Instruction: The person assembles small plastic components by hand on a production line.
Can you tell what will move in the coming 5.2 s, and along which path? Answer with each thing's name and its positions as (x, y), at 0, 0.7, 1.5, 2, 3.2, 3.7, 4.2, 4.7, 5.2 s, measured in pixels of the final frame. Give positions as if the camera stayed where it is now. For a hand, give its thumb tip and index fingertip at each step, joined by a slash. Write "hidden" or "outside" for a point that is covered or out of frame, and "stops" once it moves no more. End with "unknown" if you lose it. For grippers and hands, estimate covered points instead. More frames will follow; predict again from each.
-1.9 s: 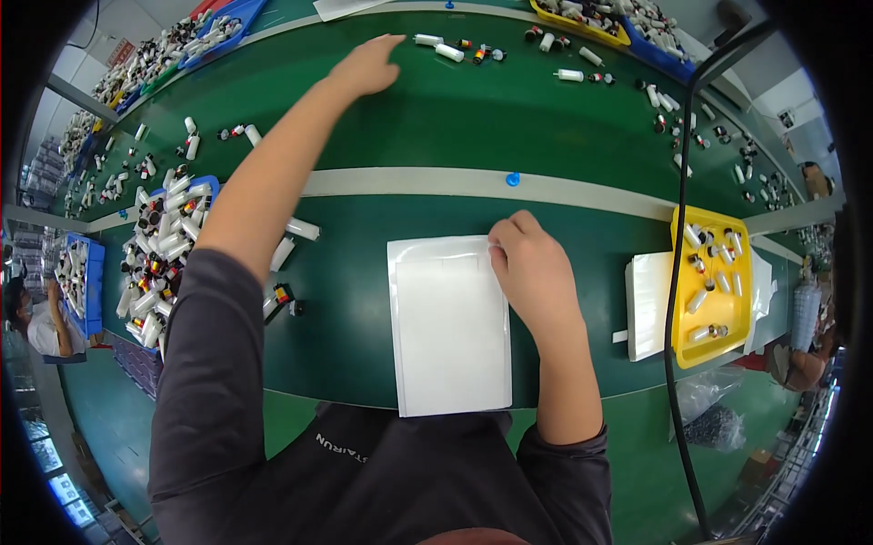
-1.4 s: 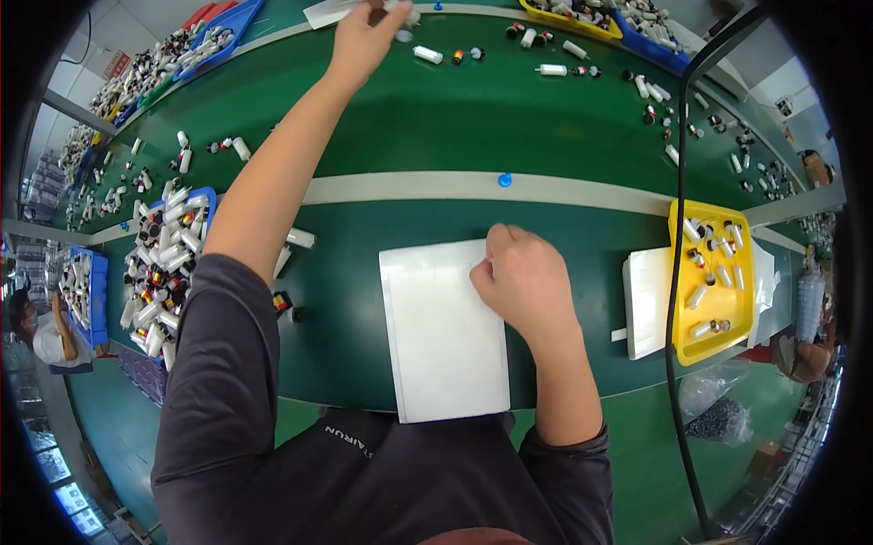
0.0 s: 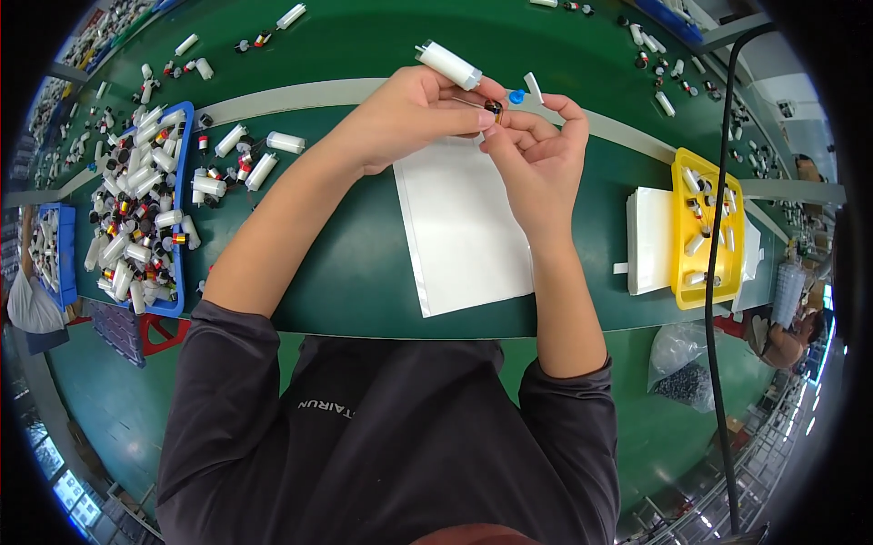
white cylinder wired assembly: (456, 71) (451, 97) (457, 108) (466, 108) (259, 31) stops
white cylinder wired assembly: (548, 3) (548, 3) (548, 3) (548, 3) (548, 3) outside (392, 63) (385, 94) (414, 65)
small white adhesive strip: (533, 89) (508, 121) (496, 119) (510, 121) hidden hidden hidden hidden hidden
small white adhesive strip: hidden hidden hidden hidden hidden hidden hidden (435, 165) (501, 78)
left hand: (488, 116)/(500, 98) (485, 109)/(501, 101) (486, 117)/(500, 109) (489, 120)/(505, 101) (320, 14)/outside outside (403, 26)/(427, 59) (415, 58)/(436, 92) (404, 50)/(457, 66)
right hand: (489, 129)/(534, 100) (522, 123)/(518, 119) (499, 122)/(502, 121) (496, 120)/(514, 115) (433, 184)/(432, 150) (432, 177)/(429, 151) (436, 176)/(436, 162) (447, 168)/(449, 162) (449, 147)/(507, 86)

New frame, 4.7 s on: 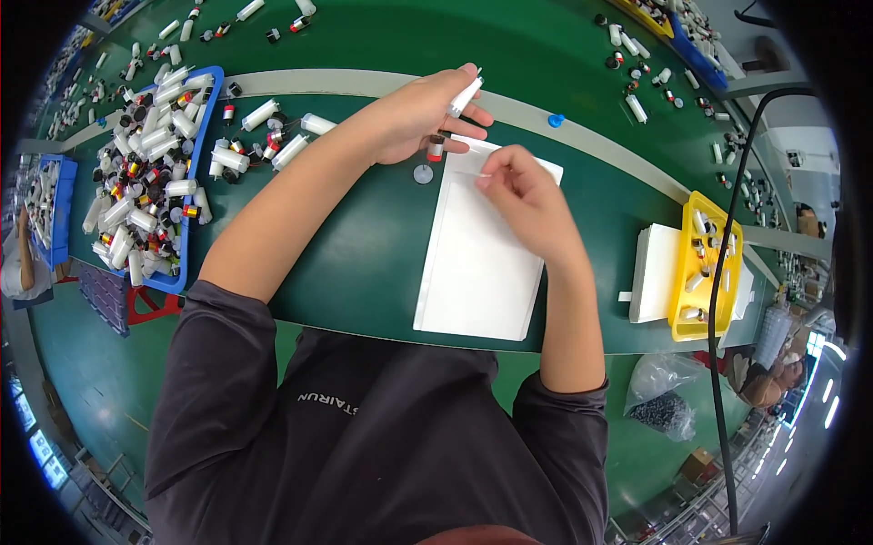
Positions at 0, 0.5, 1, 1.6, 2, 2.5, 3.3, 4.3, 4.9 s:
white cylinder wired assembly: (461, 101) (498, 86) (532, 75) (491, 99) (499, 121) (504, 128) (520, 138) outside outside
white cylinder wired assembly: hidden hidden hidden hidden hidden hidden hidden (585, 60) (499, 82)
small white adhesive strip: (472, 174) (555, 104) (582, 109) (545, 124) (520, 141) (521, 140) (521, 143) hidden hidden
left hand: (471, 66)/(481, 102) (470, 58)/(518, 85) (516, 132)/(531, 105) (511, 127)/(524, 111) (514, 141)/(532, 128) (513, 144)/(530, 132) (518, 145)/(538, 127) (568, 61)/(573, 50) (482, 61)/(530, 80)
right hand: (483, 180)/(486, 174) (495, 161)/(558, 112) (523, 150)/(579, 113) (554, 145)/(566, 130) (539, 144)/(535, 137) (539, 143)/(535, 136) (540, 137)/(542, 126) (472, 188)/(482, 174) (494, 158)/(546, 127)

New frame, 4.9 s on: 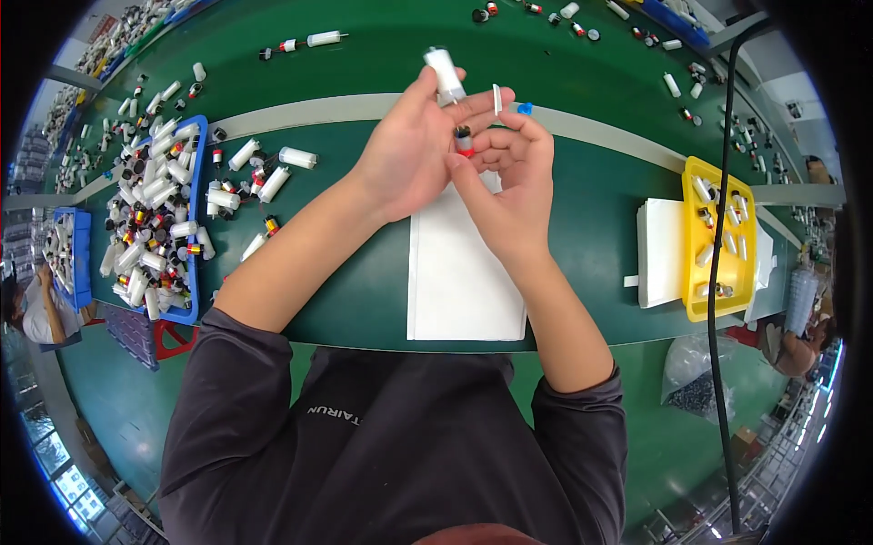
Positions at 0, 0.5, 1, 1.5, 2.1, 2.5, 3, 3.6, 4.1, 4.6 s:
white cylinder wired assembly: (447, 83) (446, 77) (442, 88) (448, 110) (443, 132) (445, 125) (251, 22) (261, 46) stops
white cylinder wired assembly: hidden hidden hidden hidden hidden hidden outside outside (445, 54) (466, 28)
small white adhesive strip: (496, 99) (523, 88) (534, 97) (490, 137) (488, 138) (477, 114) hidden hidden hidden hidden
left hand: (421, 67)/(474, 74) (477, 128)/(494, 101) (472, 120)/(490, 94) (476, 132)/(496, 116) (478, 138)/(495, 118) (457, 106)/(472, 79) (412, 5)/outside (414, 31)/(399, 26) (443, 54)/(425, 48) (416, 20)/(449, 36)
right hand: (455, 159)/(502, 117) (488, 142)/(523, 105) (520, 128)/(541, 109) (513, 136)/(507, 132) (501, 136)/(506, 131) (512, 132)/(514, 124) (456, 190)/(454, 178) (459, 200)/(463, 181) (461, 191)/(463, 181) (472, 171)/(488, 163)

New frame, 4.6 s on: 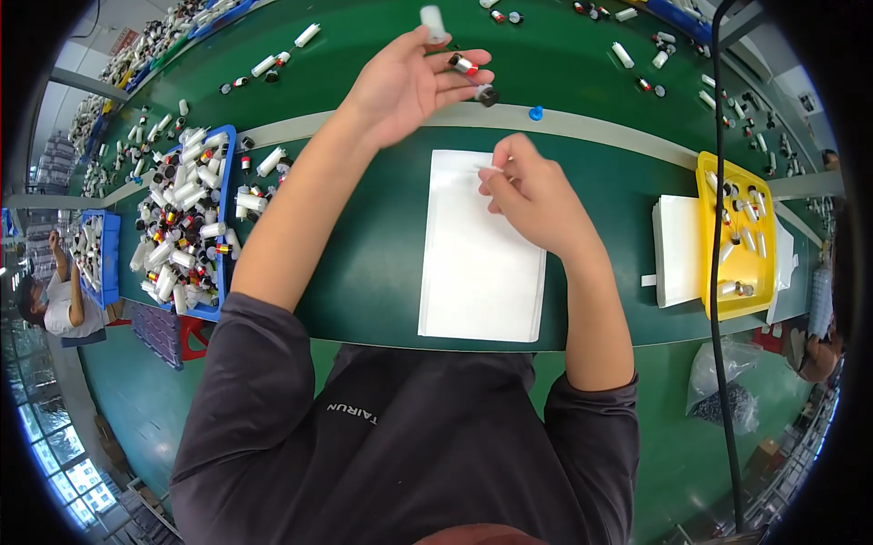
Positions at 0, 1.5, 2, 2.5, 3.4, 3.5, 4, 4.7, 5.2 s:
white cylinder wired assembly: (439, 30) (430, 109) (454, 118) (475, 121) (460, 125) (462, 124) (402, 22) (292, 53) (292, 53)
white cylinder wired assembly: hidden hidden hidden hidden hidden hidden hidden (537, 37) (421, 41)
small white adhesive strip: (488, 170) (527, 114) (507, 131) (497, 136) (505, 140) (502, 142) hidden hidden hidden
left hand: (427, 31)/(459, 44) (485, 116)/(502, 91) (492, 130)/(512, 110) (491, 141)/(512, 114) (496, 136)/(518, 109) (493, 138)/(517, 110) (369, 38)/(371, 24) (517, 33)/(538, 24) (404, 19)/(429, 18)
right hand: (487, 172)/(502, 165) (540, 130)/(539, 119) (520, 133)/(519, 130) (512, 132)/(517, 130) (516, 126)/(525, 140) (514, 126)/(519, 142) (514, 150)/(512, 135) (490, 195)/(483, 179) (492, 198)/(495, 182)

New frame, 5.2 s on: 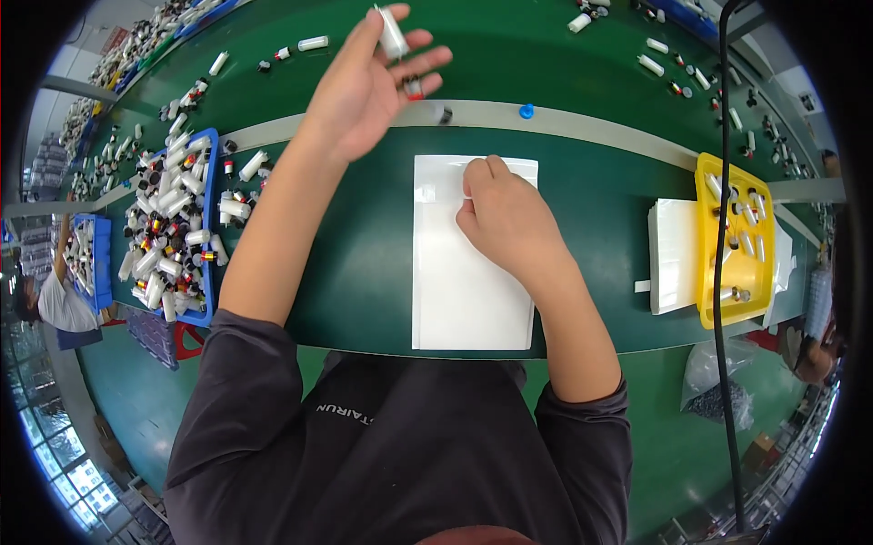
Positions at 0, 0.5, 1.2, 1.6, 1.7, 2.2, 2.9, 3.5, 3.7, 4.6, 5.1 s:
white cylinder wired assembly: (394, 41) (425, 89) (429, 89) (445, 101) (448, 107) (423, 149) (397, 61) (288, 79) stops
white cylinder wired assembly: hidden hidden hidden hidden hidden hidden (526, 9) (502, 4) outside (413, 136) (411, 137)
small white adhesive strip: hidden (492, 101) (493, 118) (470, 151) (475, 150) (476, 148) hidden hidden hidden hidden hidden
left hand: (376, 18)/(405, 15) (403, 60)/(448, 63) (461, 135)/(480, 95) (467, 146)/(490, 109) (473, 150)/(493, 113) (471, 157)/(492, 115) (367, 53)/(379, 32) (500, 22)/(481, 6) outside (418, 104)/(449, 121) (419, 106)/(451, 122)
right hand: (475, 204)/(479, 187) (464, 159)/(501, 119) (490, 147)/(511, 124) (487, 148)/(489, 142) (488, 146)/(491, 142) (489, 145)/(495, 138) (495, 193)/(484, 175) (478, 208)/(475, 186) (480, 209)/(476, 189) (489, 201)/(487, 191) (489, 201)/(494, 194)

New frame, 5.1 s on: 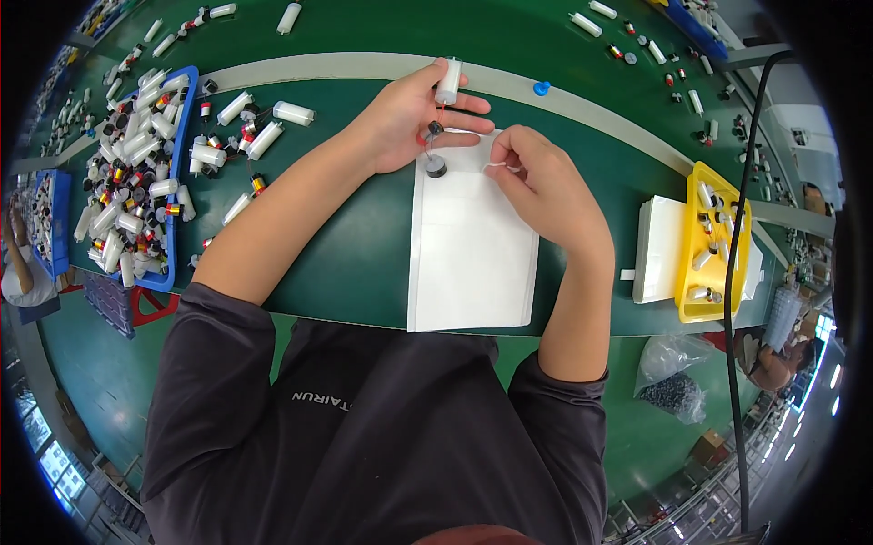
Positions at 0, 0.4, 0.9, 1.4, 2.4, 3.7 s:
white cylinder wired assembly: (446, 89) (464, 106) (446, 51) (496, 50) (460, 37) (458, 63)
small white adhesive strip: (496, 165) (507, 140) (550, 62) (554, 59) (568, 99) (590, 65)
small white adhesive strip: hidden hidden (540, 64) (547, 61) (545, 138) (525, 102)
left hand: (440, 61)/(470, 85) (464, 78)/(485, 113) (430, 41)/(479, 50) (502, 112)/(511, 71) (484, 89)/(492, 51) (488, 101)/(499, 67)
right hand: (500, 170)/(507, 164) (503, 146)/(511, 143) (481, 137)/(541, 78) (503, 131)/(551, 81) (573, 117)/(581, 106) (507, 122)/(584, 75)

